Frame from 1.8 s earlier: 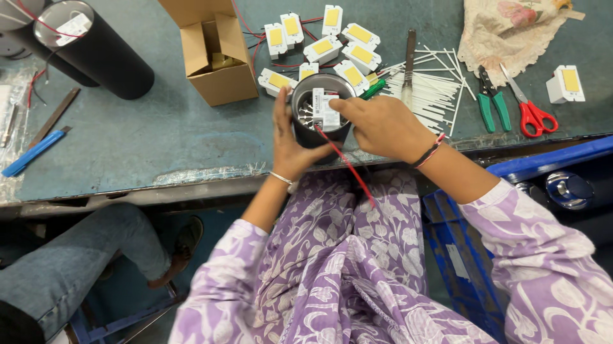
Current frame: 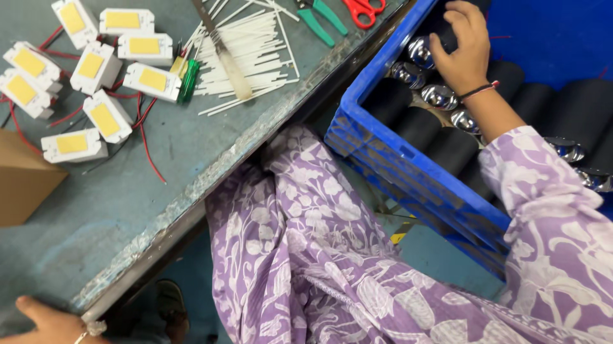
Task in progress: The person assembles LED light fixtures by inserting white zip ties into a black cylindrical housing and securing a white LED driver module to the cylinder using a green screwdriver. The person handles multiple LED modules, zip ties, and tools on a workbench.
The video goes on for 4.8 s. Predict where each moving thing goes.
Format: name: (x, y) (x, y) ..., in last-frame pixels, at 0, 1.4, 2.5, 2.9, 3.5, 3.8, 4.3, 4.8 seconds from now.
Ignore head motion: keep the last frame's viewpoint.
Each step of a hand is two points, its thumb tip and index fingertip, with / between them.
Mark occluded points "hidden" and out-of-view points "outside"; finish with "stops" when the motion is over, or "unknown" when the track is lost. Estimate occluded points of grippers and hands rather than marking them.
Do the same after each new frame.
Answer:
black cylindrical housing with finned heat sink: (448, 33) (349, 67) (112, 196) (128, 194) (118, 198) (115, 200) (113, 202) (110, 205)
metal blade with wrapped pale handle: (220, 48) (220, 48) (220, 48) (210, 57) (185, 24) (152, 43) stops
left hand: (31, 304)/outside (48, 307)/outside (98, 193)/(81, 176) (122, 157)/(120, 153) (102, 163)/(83, 153) (101, 165)/(76, 157) (101, 164)/(79, 159) (95, 163)/(75, 153)
right hand: (440, 40)/(449, 24) (365, 118)/(384, 51) (227, 102)/(224, 92) (237, 118)/(211, 95) (261, 66)/(243, 59) (248, 98)/(233, 96) (241, 96)/(232, 97) (186, 79)/(179, 71)

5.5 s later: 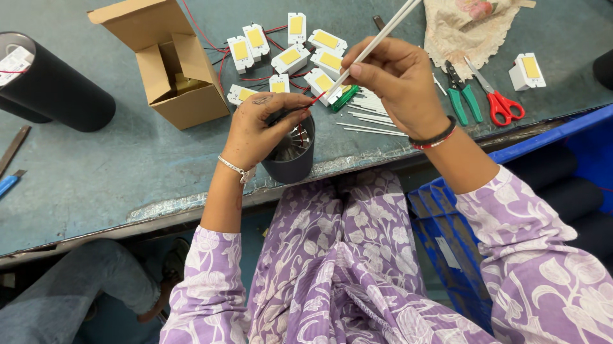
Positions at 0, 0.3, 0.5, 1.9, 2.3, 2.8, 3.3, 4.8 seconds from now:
black cylindrical housing with finned heat sink: (286, 143) (287, 144) (287, 144) (296, 155) (302, 154) (301, 156) (296, 159) (307, 142)
thin white sleeve: (369, 48) (371, 47) (374, 47) (342, 111) (355, 107) (361, 106) (318, 141) (336, 127)
thin white sleeve: (377, 42) (378, 43) (381, 43) (362, 95) (370, 83) (382, 74) (386, 109) (372, 63)
left hand: (304, 117)/(306, 101) (306, 117)/(307, 101) (306, 117)/(308, 101) (324, 137)/(320, 127) (327, 143)/(322, 137) (327, 144)/(324, 138) (324, 148)/(320, 139) (287, 109)/(295, 109)
right hand: (357, 69)/(350, 59) (359, 67)/(352, 57) (366, 59)/(360, 49) (342, 118)/(348, 113) (376, 94)/(376, 94) (397, 87)/(392, 84) (349, 120)/(355, 113) (338, 103)/(350, 69)

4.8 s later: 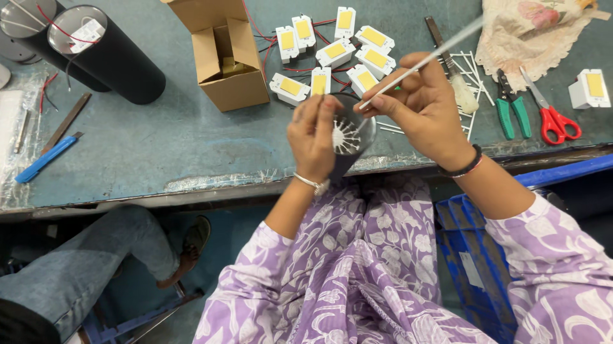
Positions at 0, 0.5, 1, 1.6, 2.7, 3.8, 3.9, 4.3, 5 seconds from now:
black cylindrical housing with finned heat sink: (343, 137) (351, 140) (353, 137) (333, 140) (330, 139) (340, 123) stops
thin white sleeve: (421, 63) (439, 54) (434, 56) (398, 94) hidden hidden hidden hidden hidden
left hand: (328, 102)/(336, 104) (361, 112)/(364, 102) (362, 113)/(366, 103) (345, 123)/(349, 114) (330, 133)/(331, 136) (350, 123)/(351, 123) (352, 124)/(353, 122) (351, 125)/(352, 118) (353, 126)/(355, 117)
right hand: (380, 101)/(397, 68) (408, 75)/(440, 38) (393, 91)/(407, 51) (364, 117)/(366, 99) (439, 100)/(436, 88) (433, 113)/(427, 104) (434, 113)/(428, 103) (430, 109)/(426, 104) (392, 91)/(387, 83)

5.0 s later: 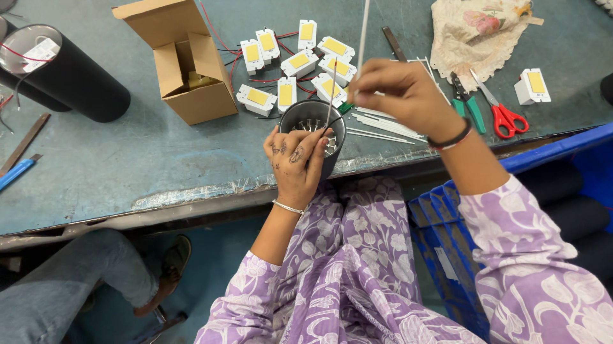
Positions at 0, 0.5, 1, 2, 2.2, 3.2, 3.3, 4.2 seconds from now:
black cylindrical housing with finned heat sink: (312, 138) (315, 137) (316, 136) (314, 139) (315, 139) (312, 141) (310, 143) (328, 155)
thin white sleeve: hidden hidden hidden (406, 59) (407, 60) (358, 104) (357, 106) (363, 113)
left hand: (325, 140)/(325, 131) (326, 140)/(327, 131) (326, 140)/(328, 131) (328, 141)/(330, 132) (327, 141)/(329, 131) (324, 139)/(324, 131) (323, 140)/(323, 131) (324, 160)/(323, 151)
right hand: (359, 105)/(353, 97) (405, 114)/(396, 107) (401, 124)/(391, 113) (374, 89)/(371, 81) (374, 87)/(374, 82) (337, 130)/(332, 117) (335, 129)/(333, 117) (342, 138)/(336, 131)

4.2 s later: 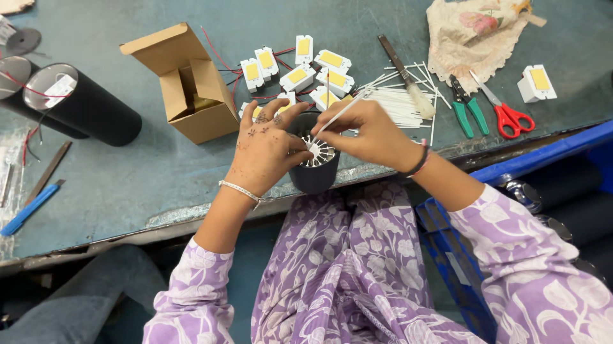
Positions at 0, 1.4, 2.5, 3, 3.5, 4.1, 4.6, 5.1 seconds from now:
green-handled wire stripper: (466, 106) (466, 106) (467, 101) (418, 54) (340, 110) (337, 113) (341, 118) (347, 125)
thin white sleeve: (340, 114) (309, 125) (325, 126) hidden hidden hidden hidden hidden
left hand: (308, 160)/(307, 152) (296, 159)/(289, 155) (311, 113)/(325, 109) (313, 114)/(319, 106) (307, 116)/(312, 107) (307, 118)/(312, 108) (306, 117)/(312, 109) (314, 120)/(310, 125)
right hand: (322, 138)/(317, 131) (307, 150)/(303, 143) (460, 119)/(476, 108) (413, 100)/(405, 53) (368, 124)/(349, 103) (366, 123)/(353, 109) (364, 129)/(364, 113) (362, 134)/(361, 129)

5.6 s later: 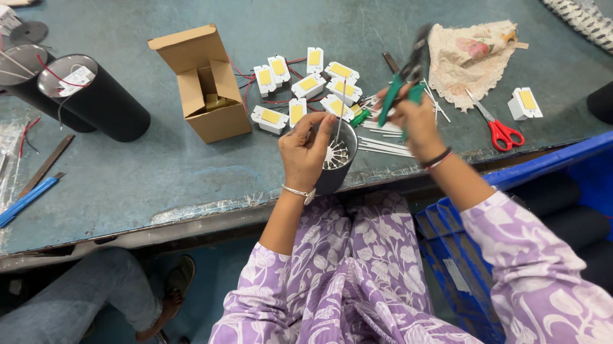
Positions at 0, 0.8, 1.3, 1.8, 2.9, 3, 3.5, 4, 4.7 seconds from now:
black cylindrical housing with finned heat sink: (330, 157) (332, 152) (339, 152) (333, 156) (234, 158) (237, 158) (237, 152) (241, 148) (254, 148)
green-handled wire stripper: (409, 78) (461, 112) stops
white LED driver module with yellow pad: (338, 108) (338, 108) (338, 108) (338, 108) (335, 105) (336, 106) (379, 58) (333, 159) (333, 159)
thin white sleeve: (341, 114) (341, 114) (341, 114) (341, 114) (295, 156) (298, 157) (297, 157) hidden hidden
left hand: (330, 119)/(329, 116) (308, 119)/(315, 122) (318, 119)/(323, 119) (329, 120)/(332, 113) (269, 189)/(274, 180) (277, 193)/(285, 180) (299, 179)/(300, 155) (303, 167)/(305, 157) (312, 171)/(307, 175)
right hand: (397, 107)/(399, 99) (461, 117)/(472, 109) outside (372, 164)/(396, 168) (338, 124)/(346, 96) (337, 120)/(344, 96) (403, 45)/(407, 37) (339, 184)/(329, 182) (360, 122)/(348, 118)

